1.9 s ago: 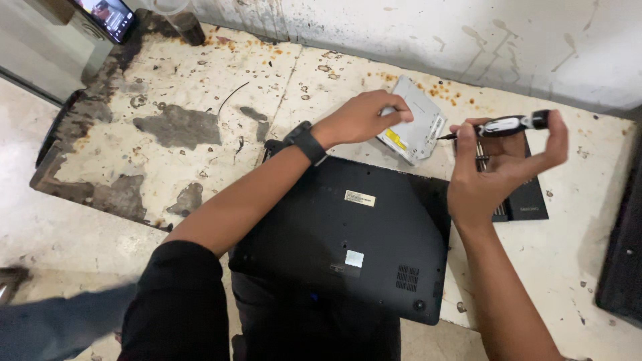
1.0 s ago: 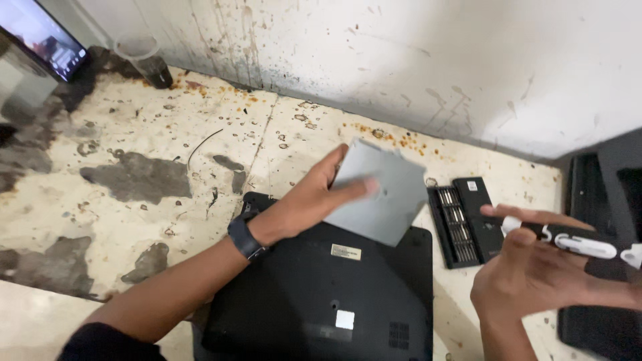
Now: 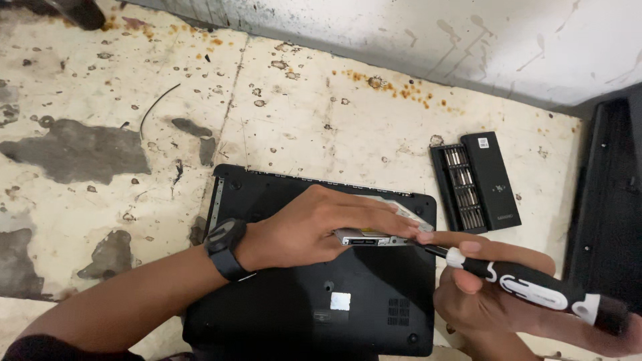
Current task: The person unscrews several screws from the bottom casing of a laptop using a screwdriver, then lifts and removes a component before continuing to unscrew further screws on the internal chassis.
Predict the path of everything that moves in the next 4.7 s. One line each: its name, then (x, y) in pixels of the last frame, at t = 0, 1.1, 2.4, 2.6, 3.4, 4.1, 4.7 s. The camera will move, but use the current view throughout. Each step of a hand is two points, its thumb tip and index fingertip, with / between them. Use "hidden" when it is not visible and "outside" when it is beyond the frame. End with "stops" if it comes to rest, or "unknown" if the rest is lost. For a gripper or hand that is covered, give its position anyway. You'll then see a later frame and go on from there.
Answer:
silver optical disc drive: (386, 227) (358, 193) (353, 186) stops
black and white screwdriver: (524, 286) (484, 244) (472, 214) (475, 201) (473, 205) (473, 204) (473, 199)
left hand: (336, 228)/(408, 233) (344, 194)/(399, 192) (350, 194)/(393, 183) (348, 193)/(391, 178) (353, 195)/(390, 180) (347, 195)/(391, 180) (342, 195)/(390, 178)
right hand: (459, 275)/(483, 249) (449, 226)/(514, 232) (458, 213)/(539, 240) (457, 196)/(545, 216) (457, 203)/(535, 221) (449, 203)/(535, 224) (449, 197)/(535, 212)

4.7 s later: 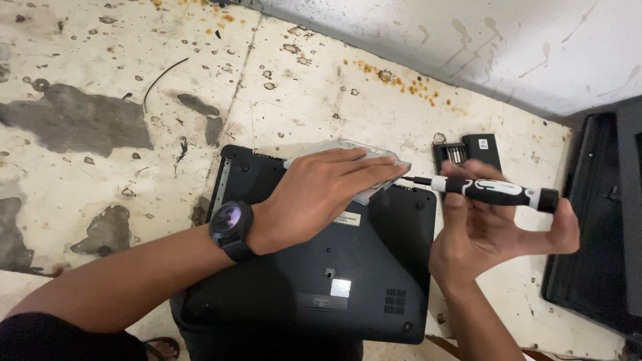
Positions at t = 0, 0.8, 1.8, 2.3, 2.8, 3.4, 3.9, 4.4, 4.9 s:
silver optical disc drive: (360, 171) (353, 130) (349, 129) (349, 130) (349, 130) (387, 180) (404, 211) (398, 214) (400, 215)
black and white screwdriver: (485, 191) (450, 155) (415, 169) (410, 173) (457, 179) (556, 223) (530, 270) (538, 258) (533, 262)
left hand: (350, 182)/(402, 167) (355, 140)/(373, 108) (351, 140)/(367, 105) (351, 139)/(369, 106) (344, 139)/(366, 105) (357, 185)/(413, 173) (389, 225)/(421, 221) (393, 235)/(423, 229) (394, 236)/(421, 230)
right hand: (459, 189)/(547, 205) (428, 155)/(466, 149) (412, 173)/(381, 146) (408, 176)/(372, 143) (447, 203)/(449, 149) (530, 234)/(603, 196) (499, 284)/(453, 244) (507, 270)/(620, 261) (489, 270)/(617, 270)

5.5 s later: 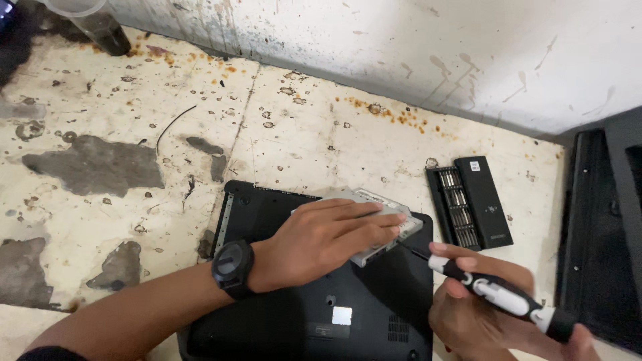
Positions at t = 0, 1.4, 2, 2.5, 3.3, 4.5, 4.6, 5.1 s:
silver optical disc drive: (371, 224) (355, 210) (354, 209) (351, 203) (360, 190) (354, 263) (356, 259) (396, 276)
black and white screwdriver: (496, 292) (485, 245) (481, 244) (479, 230) (491, 197) (474, 180) (474, 180) (481, 178)
small metal bracket: hidden hidden hidden hidden (410, 199) (399, 188) (398, 188) (403, 185)
left hand: (370, 238)/(394, 233) (363, 220)/(391, 210) (361, 215)/(391, 211) (348, 206)/(387, 202) (337, 191)/(374, 178) (369, 250)/(355, 220) (369, 246)/(356, 218) (399, 278)/(398, 272)
right hand: (458, 267)/(480, 276) (467, 236)/(552, 268) (438, 257)/(542, 269) (453, 221)/(536, 249) (477, 192)/(556, 203) (459, 177)/(520, 177) (459, 178)/(518, 177) (467, 176)/(527, 177)

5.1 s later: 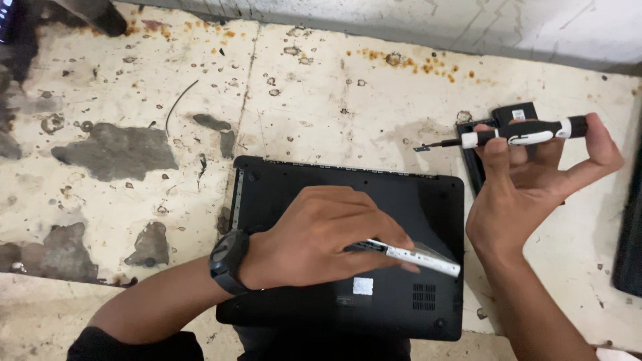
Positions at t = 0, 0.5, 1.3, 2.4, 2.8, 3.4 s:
silver optical disc drive: (406, 256) (408, 247) (412, 233) (363, 261) stops
black and white screwdriver: (518, 133) (516, 133) (518, 133) (476, 142) (465, 145) (466, 135)
small metal bracket: (421, 148) (421, 147) (422, 147) (394, 166) (386, 176) (356, 140)
left hand: (410, 258)/(409, 251) (401, 262)/(408, 256) (404, 260)/(406, 263) (394, 199)/(382, 171) (389, 186)/(382, 187) (357, 143)/(347, 143)
right hand: (500, 132)/(580, 128) (500, 132)/(581, 126) (503, 130)/(586, 125) (464, 143)/(535, 125) (450, 151)/(517, 128) (452, 139)/(516, 128)

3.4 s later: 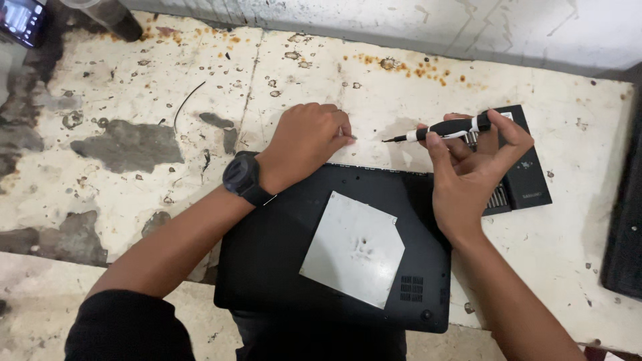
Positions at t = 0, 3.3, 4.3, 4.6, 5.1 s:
silver optical disc drive: (354, 249) (354, 249) (354, 249) (354, 263) (358, 231)
black and white screwdriver: (446, 129) (426, 125) (478, 122) (501, 121) (454, 176)
right hand: (435, 133)/(489, 122) (461, 120)/(459, 128) (469, 112)/(486, 119) (510, 124)/(553, 120) (439, 184)/(493, 160)

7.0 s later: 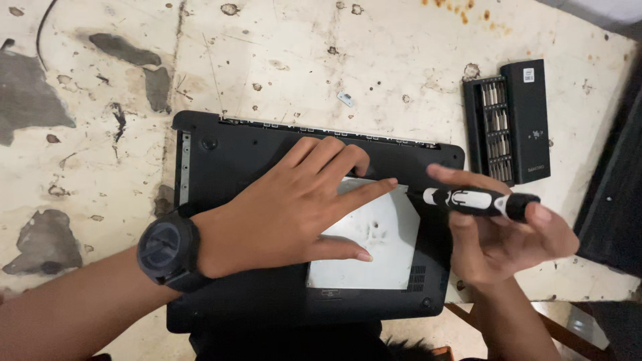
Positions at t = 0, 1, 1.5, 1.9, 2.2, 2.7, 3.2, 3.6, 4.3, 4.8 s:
black and white screwdriver: (473, 202) (485, 198) (483, 191) (477, 199) (484, 195) (485, 190) (485, 188) (482, 196) (503, 209) (500, 231)
left hand: (370, 260)/(394, 181) (372, 260)/(397, 182) (373, 262)/(399, 182) (373, 261)/(397, 182) (373, 261)/(396, 183) (373, 260)/(398, 182) (372, 261)/(397, 183) (373, 261)/(397, 183) (386, 239)/(397, 189) (383, 232)/(387, 223)
right hand: (452, 207)/(535, 214) (466, 197)/(559, 208) (441, 207)/(549, 200) (456, 205)/(547, 199) (444, 206)/(552, 199) (447, 191)/(556, 197) (467, 196)/(553, 188) (445, 198)/(555, 195) (469, 201)/(598, 213) (467, 219)/(592, 247)

